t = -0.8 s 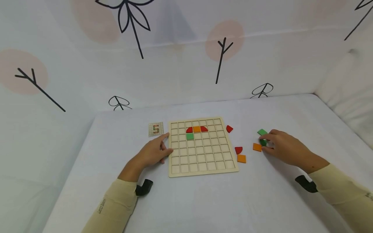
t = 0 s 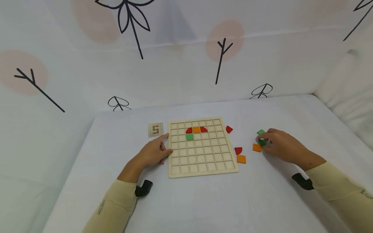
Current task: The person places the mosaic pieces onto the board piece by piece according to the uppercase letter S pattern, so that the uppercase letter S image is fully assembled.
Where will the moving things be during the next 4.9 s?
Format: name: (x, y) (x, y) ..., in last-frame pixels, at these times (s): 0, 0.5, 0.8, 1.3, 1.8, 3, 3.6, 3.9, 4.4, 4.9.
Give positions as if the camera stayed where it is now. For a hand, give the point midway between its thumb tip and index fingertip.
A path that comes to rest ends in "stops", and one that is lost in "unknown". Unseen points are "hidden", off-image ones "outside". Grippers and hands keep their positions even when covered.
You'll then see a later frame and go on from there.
green quarter-circle mosaic piece: (262, 142) (252, 139) (230, 141) (208, 140) (193, 136) (192, 144) stops
right hand: (267, 146) (255, 143) (235, 145) (213, 142) (197, 140) (197, 146) (196, 146) (195, 146) (195, 146) (207, 137)

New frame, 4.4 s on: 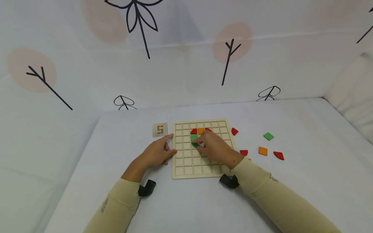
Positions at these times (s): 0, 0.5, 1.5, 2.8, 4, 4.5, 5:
orange square mosaic piece: (263, 151) (263, 151) (260, 150) (261, 148) (211, 141) (202, 136) (202, 140)
right hand: (200, 147) (212, 138) (264, 150) (265, 153) (216, 145) (206, 140) (205, 143)

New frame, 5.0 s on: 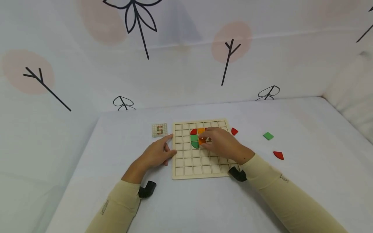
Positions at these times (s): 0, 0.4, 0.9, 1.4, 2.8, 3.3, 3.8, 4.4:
right hand: (205, 144) (208, 145) (208, 146) (207, 146) (234, 127) (238, 131) (240, 133) (242, 135)

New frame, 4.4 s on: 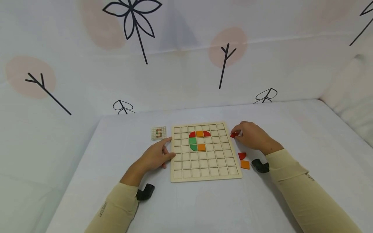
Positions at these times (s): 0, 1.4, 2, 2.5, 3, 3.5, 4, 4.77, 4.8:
red quarter-circle mosaic piece: (234, 135) (236, 135) (229, 129) (222, 130) (214, 135) (212, 141) (211, 145) stops
right hand: (240, 137) (244, 137) (235, 132) (227, 134) (220, 137) (217, 141) (217, 145) stops

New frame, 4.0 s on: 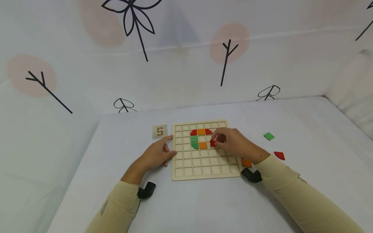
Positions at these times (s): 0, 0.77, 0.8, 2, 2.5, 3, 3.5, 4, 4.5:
right hand: (219, 143) (218, 144) (217, 144) (216, 148) (216, 147) (217, 143) (251, 128) (271, 131) (271, 136)

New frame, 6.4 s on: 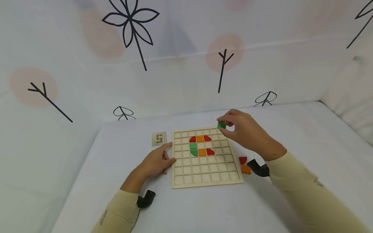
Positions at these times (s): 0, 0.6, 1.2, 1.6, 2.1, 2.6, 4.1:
green square mosaic piece: (221, 125) (200, 139) (207, 151) (210, 156) stops
right hand: (224, 127) (203, 141) (209, 155) (212, 159) (214, 161) (214, 161) (236, 146)

